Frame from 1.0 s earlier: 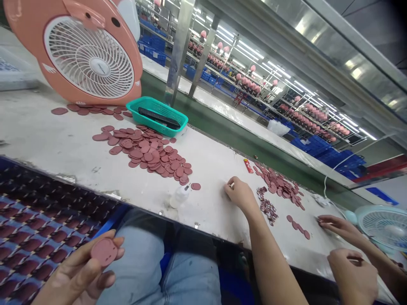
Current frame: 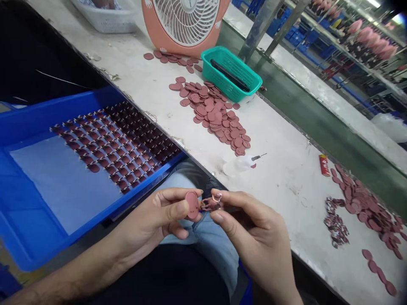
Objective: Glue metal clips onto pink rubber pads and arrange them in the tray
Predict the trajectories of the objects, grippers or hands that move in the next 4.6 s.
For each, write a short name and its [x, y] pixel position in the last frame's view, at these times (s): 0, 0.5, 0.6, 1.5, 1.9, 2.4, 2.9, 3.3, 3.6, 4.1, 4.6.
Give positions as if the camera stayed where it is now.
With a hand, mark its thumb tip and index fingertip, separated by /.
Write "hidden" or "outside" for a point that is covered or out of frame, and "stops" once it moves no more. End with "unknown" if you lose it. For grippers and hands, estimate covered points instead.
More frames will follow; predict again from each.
shiny metal clip: [212, 203] [201, 202] [199, 202] [197, 215] [196, 225] [192, 210] [192, 210] [195, 207] [208, 204] hidden hidden
shiny metal clip: hidden [269, 111] [269, 111] [269, 111] [269, 111] [269, 111] [269, 111] [269, 111] [269, 111] [291, 137] [298, 146]
left hand: [194, 202]/[201, 198] [193, 201]/[200, 199] [192, 201]/[200, 201] [195, 206]/[200, 205] [190, 217]/[199, 206] [187, 201]/[197, 205] [193, 204]/[194, 208] [195, 202]/[198, 198] [200, 198]/[200, 196] unknown
right hand: [210, 213]/[208, 197] [200, 211]/[202, 208] [200, 211]/[201, 208] [201, 221]/[197, 216] [201, 229]/[193, 221] [194, 224]/[193, 199] [198, 215]/[190, 214] [200, 212]/[193, 211] [206, 227]/[203, 206] [328, 122]/[334, 122] [293, 146]/[295, 146]

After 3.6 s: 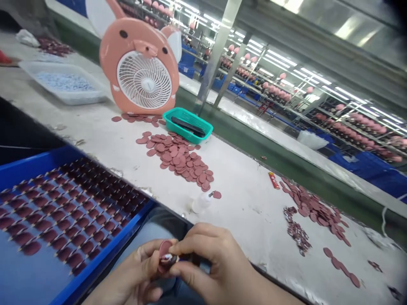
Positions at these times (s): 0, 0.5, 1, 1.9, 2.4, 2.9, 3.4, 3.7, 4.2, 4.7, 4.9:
pink oval rubber pad: [165, 254] hidden hidden [135, 253] [140, 230] [62, 251] [18, 267] [19, 263] [43, 255] stops
shiny metal clip: [169, 258] hidden hidden [132, 256] [122, 246] [61, 246] [29, 258] [32, 255] [40, 249] stops
shiny metal clip: [263, 158] [257, 166] [253, 172] [244, 206] stops
right hand: [165, 284]/[166, 261] [265, 151]/[269, 150] [250, 172]/[251, 171] [126, 270]/[118, 254] [128, 255]/[120, 244] [120, 274]/[107, 276] [158, 263]/[147, 262] [166, 257]/[155, 255] [224, 212]/[236, 199] [232, 142]/[236, 140] [232, 144]/[235, 142]

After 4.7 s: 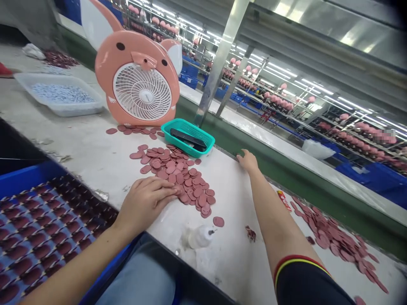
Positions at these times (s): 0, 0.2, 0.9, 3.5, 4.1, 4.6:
translucent glue bottle: [198, 237] [198, 237] [198, 237] hidden hidden outside
pink oval rubber pad: hidden [174, 191] outside outside outside outside
left hand: [175, 194]/[178, 192] [169, 187]/[172, 186] outside outside outside outside
right hand: [237, 155]/[240, 152] [236, 157]/[240, 155] outside unknown

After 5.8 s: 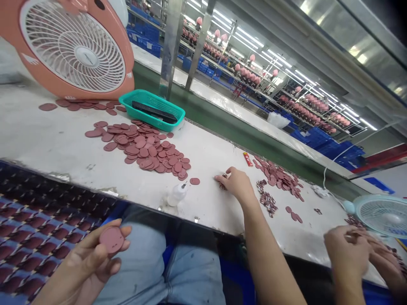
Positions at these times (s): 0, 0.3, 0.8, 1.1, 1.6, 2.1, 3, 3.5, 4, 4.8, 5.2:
pink oval rubber pad: [111, 240] [110, 257] [109, 283] [112, 281] [113, 278] [114, 272] [106, 285] [99, 294] [91, 290] [90, 282] [91, 279]
shiny metal clip: [226, 175] [212, 187] [128, 259] [104, 274] [103, 275] [106, 273] [92, 299] outside outside [77, 298] [81, 292]
left hand: [111, 240]/[110, 223] [108, 258]/[119, 238] [96, 294]/[118, 260] [106, 281]/[126, 259] [110, 277]/[129, 261] [108, 270]/[129, 257] [102, 294]/[122, 270] outside/[113, 271] [94, 291]/[116, 263] [89, 281]/[113, 260] [91, 276]/[115, 257]
right hand: [221, 171]/[225, 170] [232, 172]/[231, 174] [152, 258]/[149, 245] [132, 273]/[123, 266] [127, 272]/[124, 269] [125, 274]/[124, 271] [131, 287]/[114, 293] [129, 302]/outside [124, 288]/[105, 294] [109, 286]/[94, 288] [111, 282]/[95, 285]

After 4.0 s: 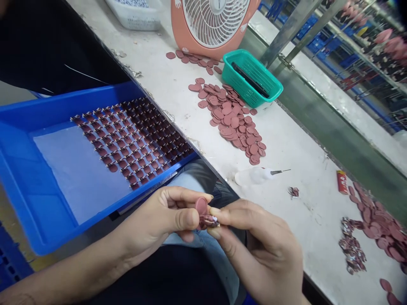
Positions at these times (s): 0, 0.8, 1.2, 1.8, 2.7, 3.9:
pink oval rubber pad: [202, 211] [193, 202] [194, 200] [172, 167] [105, 177] [131, 169]
shiny metal clip: [210, 221] [198, 211] [198, 208] [161, 175] [107, 173] [129, 165]
left hand: [208, 215]/[211, 201] [196, 202]/[202, 196] [197, 199]/[202, 194] [188, 190]/[177, 185] [113, 175]/[112, 176] [228, 129]/[231, 128]
right hand: [214, 225]/[208, 221] [204, 215]/[198, 210] [204, 213]/[199, 208] [187, 191]/[182, 176] [193, 201]/[187, 198] [244, 180]/[250, 174]

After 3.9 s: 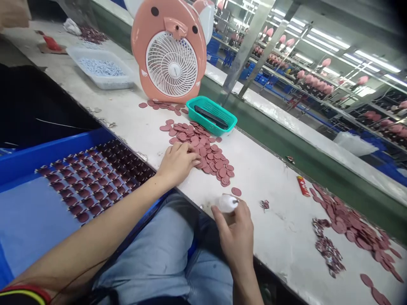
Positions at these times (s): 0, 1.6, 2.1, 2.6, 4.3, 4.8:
translucent glue bottle: [224, 204] hidden hidden [237, 271] [220, 191] [215, 191]
left hand: [199, 161]/[201, 159] [162, 246]/[173, 231] [163, 243]/[173, 231] [159, 244]/[172, 229] unknown

